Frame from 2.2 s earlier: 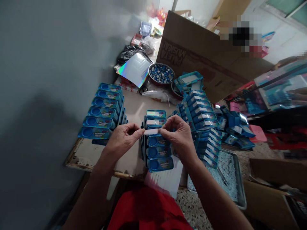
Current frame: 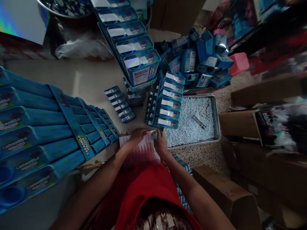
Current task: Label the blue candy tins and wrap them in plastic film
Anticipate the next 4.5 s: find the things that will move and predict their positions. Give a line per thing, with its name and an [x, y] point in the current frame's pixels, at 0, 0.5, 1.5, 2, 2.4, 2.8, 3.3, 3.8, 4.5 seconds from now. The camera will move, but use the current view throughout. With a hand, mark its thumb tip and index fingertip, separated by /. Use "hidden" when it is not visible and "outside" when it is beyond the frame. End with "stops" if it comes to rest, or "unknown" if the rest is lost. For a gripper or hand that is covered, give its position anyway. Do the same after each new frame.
holographic sticker strip: hidden hidden hidden [152, 147] [145, 156] outside outside outside outside
holographic sticker strip: hidden hidden hidden hidden hidden hidden outside [26, 179] hidden
left hand: [147, 133]/[148, 133] [142, 134]/[142, 136] [141, 133]/[142, 135] [143, 130]/[144, 127] [143, 154]/[141, 155] unknown
right hand: [157, 139]/[156, 131] [152, 144]/[146, 134] [151, 143]/[148, 137] [155, 149]/[157, 150] [153, 160]/[158, 160] outside/[30, 194] outside outside/[31, 126] unknown

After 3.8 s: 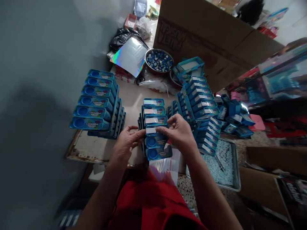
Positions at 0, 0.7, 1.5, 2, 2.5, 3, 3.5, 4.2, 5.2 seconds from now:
holographic sticker sheet: [164, 167] [164, 167] [164, 167] [164, 167] [165, 163] [164, 163] [166, 165] [170, 166] [166, 172]
holographic sticker strip: [167, 146] [171, 146] [150, 143] [153, 141] stops
left hand: [147, 130]/[139, 130] [169, 153]/[162, 146] [143, 142]/[138, 149] [147, 140]/[139, 145] [152, 163]/[147, 162] [155, 162]/[150, 160] [157, 164]/[151, 159] [163, 165]/[161, 161] [164, 163]/[163, 164]
right hand: [156, 128]/[167, 124] [174, 116]/[178, 120] [159, 139]/[166, 134] [160, 136]/[170, 125] [182, 166]/[182, 162] [180, 162]/[182, 157] [181, 162]/[184, 159] [186, 170]/[183, 163] [167, 165]/[167, 168]

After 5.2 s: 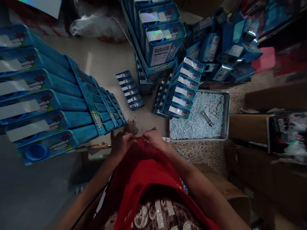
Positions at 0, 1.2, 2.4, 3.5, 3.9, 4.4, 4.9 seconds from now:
holographic sticker sheet: [143, 144] [152, 143] [147, 137] [143, 133] [146, 134] stops
holographic sticker strip: hidden hidden hidden [134, 150] [108, 170] [2, 175] [26, 156]
holographic sticker strip: hidden hidden hidden hidden hidden [44, 202] [64, 176]
left hand: [137, 138]/[137, 138] [132, 136]/[131, 136] [130, 134]/[131, 134] [124, 135]/[126, 136] [101, 172]/[106, 167] outside outside/[15, 171]
right hand: [142, 138]/[144, 140] [164, 130]/[166, 133] [146, 135]/[144, 129] [133, 152]/[140, 152] [105, 179]/[122, 170] [5, 166]/[42, 166] [35, 148]/[67, 148]

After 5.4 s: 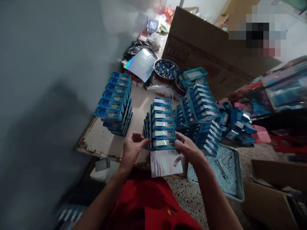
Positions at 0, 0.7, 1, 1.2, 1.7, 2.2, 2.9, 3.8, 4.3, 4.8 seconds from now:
tray of six blue candy tins: [163, 123] [182, 129] [187, 134] [184, 134] [173, 123] stops
holographic sticker strip: [160, 116] [184, 122] [191, 129] [187, 130] [175, 120] hidden hidden hidden hidden hidden
holographic sticker strip: [161, 124] [187, 134] [193, 137] [190, 137] [176, 124] hidden hidden hidden hidden hidden
holographic sticker strip: [161, 133] [182, 147] [191, 146] [189, 144] hidden hidden hidden hidden hidden hidden
holographic sticker strip: [162, 142] [184, 160] [193, 156] [190, 152] hidden hidden hidden hidden hidden hidden
holographic sticker strip: [178, 160] [201, 170] [215, 164] [229, 160] [224, 159] [187, 133] [154, 113] stops
left hand: [150, 138]/[142, 135] [187, 143]/[163, 121] [196, 140]/[190, 139] [192, 139]/[183, 134] [178, 125]/[172, 122] [172, 130]/[176, 134] [149, 113]/[147, 116] [149, 113]/[147, 114] unknown
right hand: [172, 141]/[170, 132] [201, 158]/[179, 140] [215, 153]/[201, 137] [229, 154]/[212, 140] [225, 151]/[207, 145] [198, 121]/[186, 121] [159, 112]/[163, 108] [156, 110]/[162, 109] [170, 152]/[167, 150] [164, 156]/[160, 152]

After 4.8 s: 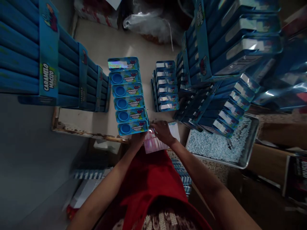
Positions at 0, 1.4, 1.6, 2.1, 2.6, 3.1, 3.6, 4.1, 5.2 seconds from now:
holographic sticker sheet: [161, 137] [159, 139] [158, 140] [157, 137] [153, 139] stops
holographic sticker strip: hidden hidden hidden [152, 142] [134, 155] [111, 81] [112, 80] [119, 78] [119, 78]
holographic sticker strip: hidden hidden hidden hidden [157, 185] [136, 101] [135, 95] [140, 90] [113, 91]
left hand: [146, 131]/[146, 132] [143, 133]/[144, 134] [142, 132]/[143, 134] [140, 133]/[139, 135] [126, 154]/[127, 155] [98, 71]/[99, 80] [100, 72]/[102, 81] [115, 82]/[106, 88] [104, 86]/[104, 94]
right hand: [156, 131]/[152, 127] [152, 138]/[147, 130] [151, 140]/[147, 133] [156, 145]/[157, 147] [140, 156]/[147, 158] [121, 76]/[126, 85] [123, 75]/[131, 83] [118, 61]/[141, 75] [123, 86]/[132, 79]

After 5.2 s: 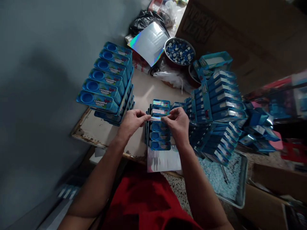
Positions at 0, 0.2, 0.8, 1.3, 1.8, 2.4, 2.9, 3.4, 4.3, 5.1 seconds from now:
holographic sticker strip: hidden hidden hidden hidden hidden [175, 165] [166, 156] [155, 127] [158, 128] [158, 128]
holographic sticker strip: hidden hidden hidden hidden hidden hidden hidden [165, 143] [173, 146] [156, 136]
left hand: [153, 116]/[148, 119] [154, 117]/[150, 121] [145, 148]/[143, 148] [158, 151]/[157, 152] [156, 151]/[156, 153] [165, 153]/[168, 158] [158, 155]/[155, 159] [151, 124]/[147, 129] [166, 149]/[163, 150] [156, 136]/[148, 135]
right hand: [163, 117]/[170, 114] [162, 117]/[173, 115] [181, 132]/[179, 130] [167, 152]/[164, 148] [164, 163]/[159, 156] [178, 166]/[179, 169] [175, 154]/[175, 159] [162, 125]/[165, 130] [178, 124]/[182, 132] [164, 136]/[169, 133]

